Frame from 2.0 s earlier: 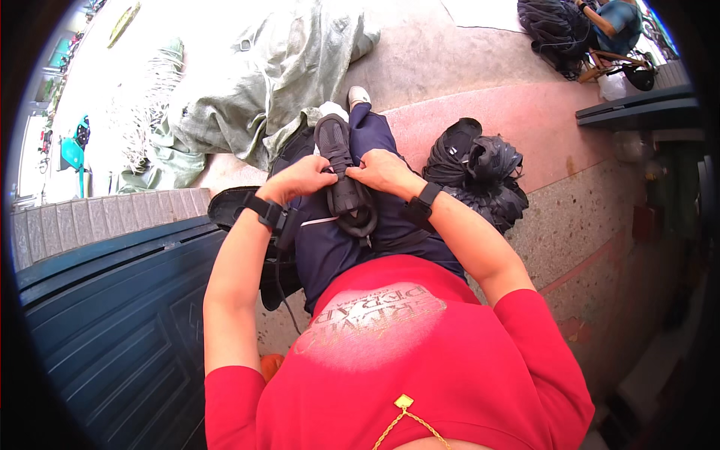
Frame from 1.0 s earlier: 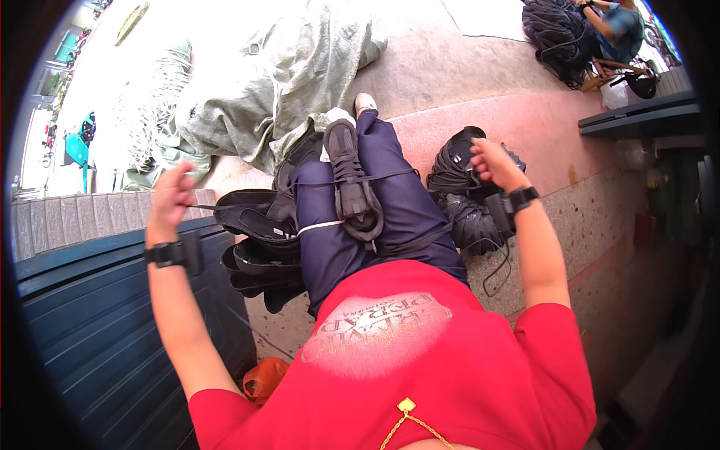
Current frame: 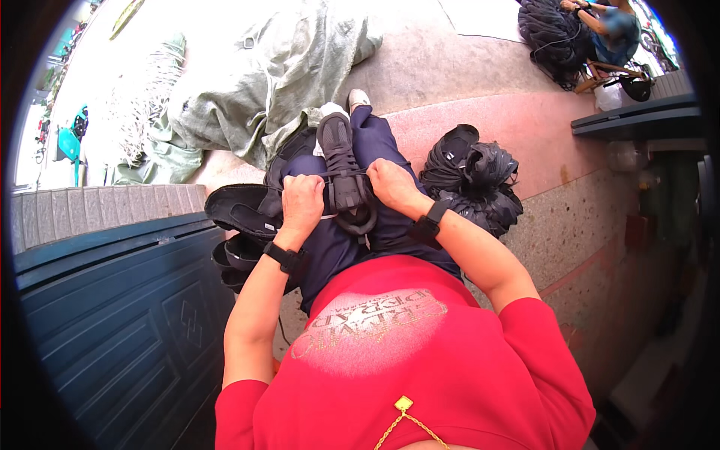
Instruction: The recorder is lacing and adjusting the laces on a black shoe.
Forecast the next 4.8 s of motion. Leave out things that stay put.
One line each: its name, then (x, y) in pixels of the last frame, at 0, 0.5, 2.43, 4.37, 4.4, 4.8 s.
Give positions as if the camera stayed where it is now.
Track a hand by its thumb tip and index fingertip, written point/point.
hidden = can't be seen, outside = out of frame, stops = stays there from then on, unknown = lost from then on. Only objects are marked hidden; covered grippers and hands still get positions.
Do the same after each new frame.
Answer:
left hand: (321, 185)/(320, 184) (324, 178)/(318, 181) (356, 144)/(350, 139) (189, 134)/(195, 136) (166, 141)/(170, 144) (276, 173)/(280, 180)

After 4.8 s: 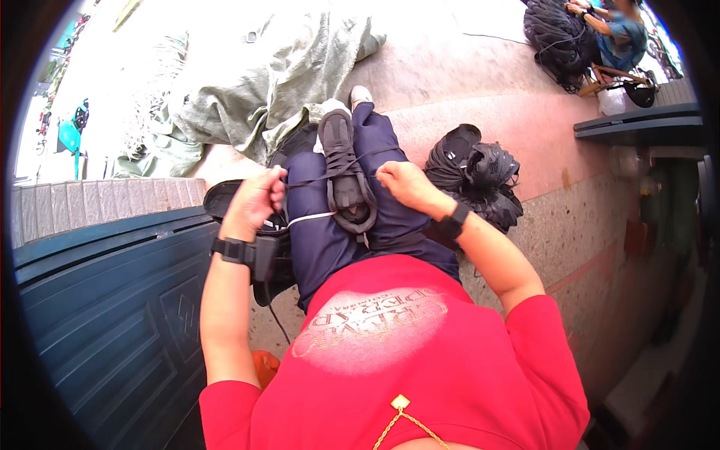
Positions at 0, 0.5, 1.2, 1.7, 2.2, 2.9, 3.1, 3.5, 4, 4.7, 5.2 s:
black shoelace: (342, 169) (339, 168) (344, 167) (345, 164) (348, 163) (361, 174) (343, 170) stops
left hand: (276, 170)/(279, 177) (315, 192)/(316, 192) (330, 182)/(323, 181) (334, 185)/(325, 176) (338, 163)/(332, 160) (350, 159)/(352, 157) (317, 177)/(323, 160) (315, 187)/(312, 183) (307, 179)/(306, 174) (207, 118)/(214, 117) (313, 190)/(316, 186)
right hand: (382, 177)/(382, 178) (365, 184)/(366, 182) (368, 178)/(375, 178) (367, 183)/(374, 178) (369, 181)/(363, 174) (590, 1)/outside (502, 38)/(483, 36) (343, 195)/(347, 193) (349, 114)/(367, 131) (519, 24)/(511, 33) (377, 183)/(379, 186)

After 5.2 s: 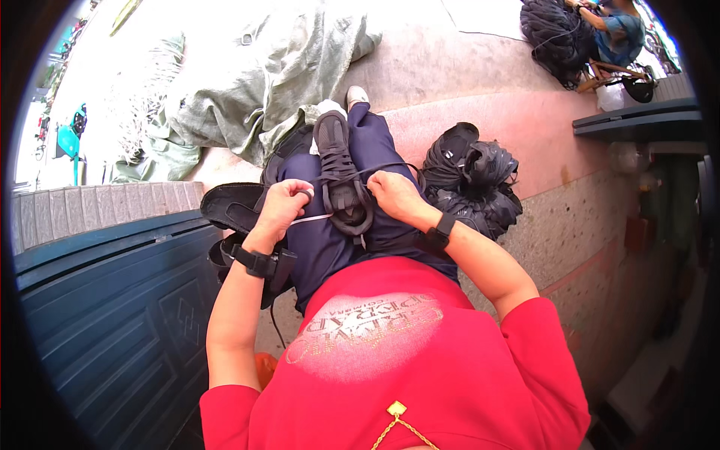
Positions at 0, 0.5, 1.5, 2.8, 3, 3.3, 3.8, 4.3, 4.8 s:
black shoelace: (340, 173) (338, 176) (343, 175) (338, 165) (336, 158) (335, 170) hidden hidden hidden
black shoe upper: (233, 206) (233, 206) (233, 206) (233, 206) (233, 206) (233, 206) (234, 213) (247, 144) (271, 164)
left hand: (309, 192)/(312, 188) (199, 157)/(207, 153) (317, 194)/(314, 195) (335, 181)/(335, 174) (332, 144)/(333, 142) (253, 163)/(238, 153) (196, 197)/(192, 191) (241, 193)/(239, 183) (277, 193)/(265, 182)
right hand: (373, 184)/(375, 187) (368, 188)/(367, 185) (369, 192)/(361, 185) (349, 175)/(352, 175) (339, 142)/(339, 141) (353, 143)/(358, 124) (315, 185)/(314, 179) (261, 162)/(272, 166) (285, 196)/(283, 186)

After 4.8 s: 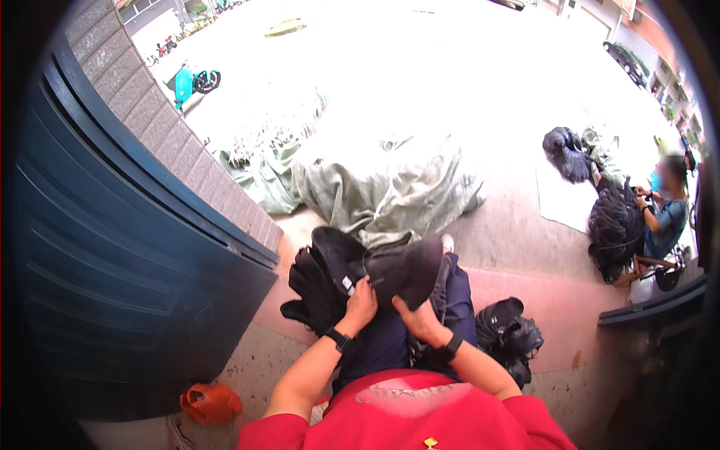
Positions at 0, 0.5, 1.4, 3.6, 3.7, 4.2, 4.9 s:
black shoe upper: (403, 273) (420, 283) (449, 298) (430, 294) (430, 292) (424, 300) (424, 300)
left hand: (373, 290)/(368, 276) (376, 291)/(378, 282) (416, 336)/(420, 309) (405, 351)/(413, 336) (347, 340)/(348, 332) (315, 230)/(314, 223) (329, 227)/(321, 215)
right hand: (396, 299)/(395, 291) (390, 307)/(394, 283) (467, 282)/(446, 278) (427, 329)/(431, 319) (423, 334)/(429, 330) (445, 287)/(446, 287) (449, 261)/(450, 261)

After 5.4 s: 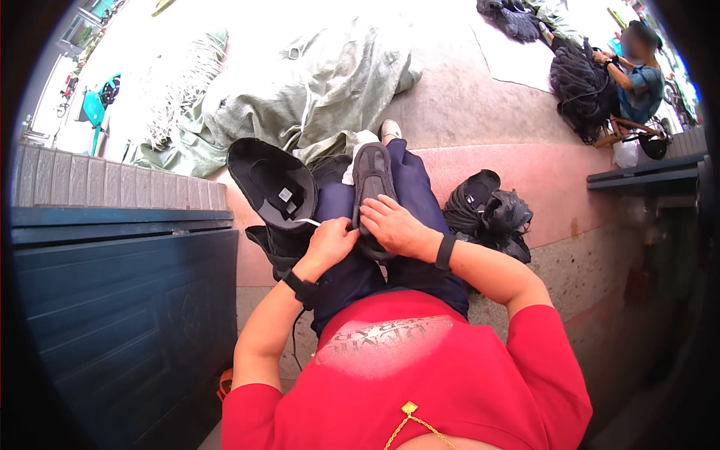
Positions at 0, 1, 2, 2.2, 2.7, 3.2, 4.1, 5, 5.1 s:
black shoelace: hidden hidden (423, 273) (417, 268) (424, 268) (435, 188) (366, 205) (371, 183) (372, 183)
left hand: (357, 234)/(350, 228) (363, 232)/(357, 226) (410, 277)/(408, 272) (409, 270)/(406, 269) (418, 276)/(424, 261) (345, 214)/(350, 220) (369, 192)/(369, 201) (366, 194)/(360, 180) (367, 194)/(362, 183)
right hand: (376, 234)/(364, 214) (384, 225)/(399, 204) (437, 282)/(432, 271) (432, 282)/(431, 274) (434, 271)/(434, 265) (532, 169)/(534, 167) (368, 203)/(367, 215) (381, 181)/(382, 188) (378, 185)/(378, 190)

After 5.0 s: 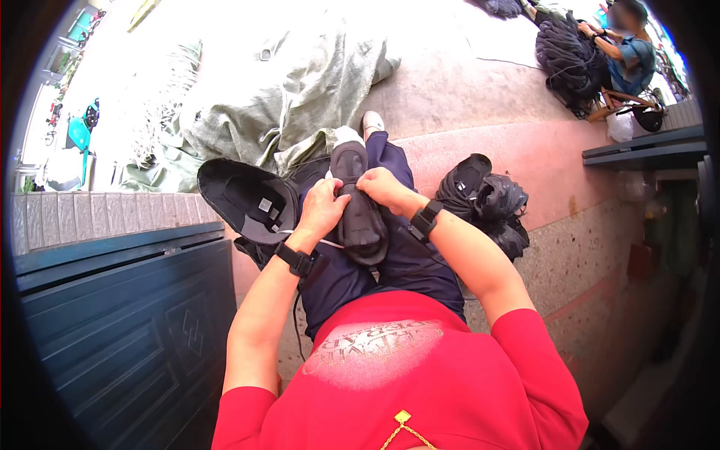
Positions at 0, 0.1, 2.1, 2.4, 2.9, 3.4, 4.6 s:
black shoelace: (350, 184) (351, 184) (364, 190) (363, 190) (366, 183) (357, 183) (369, 179)
left hand: (346, 197)/(338, 183) (347, 197)/(340, 185) (86, 214)/(84, 197) (313, 186)/(310, 174) (366, 187)/(365, 189) (359, 180)/(361, 180) (362, 191)/(360, 190)
right hand: (360, 182)/(362, 188) (358, 186)/(358, 192) (663, 186)/(660, 174) (429, 184)/(421, 179) (379, 193)/(376, 190) (369, 185)/(370, 184) (375, 191)/(374, 188)

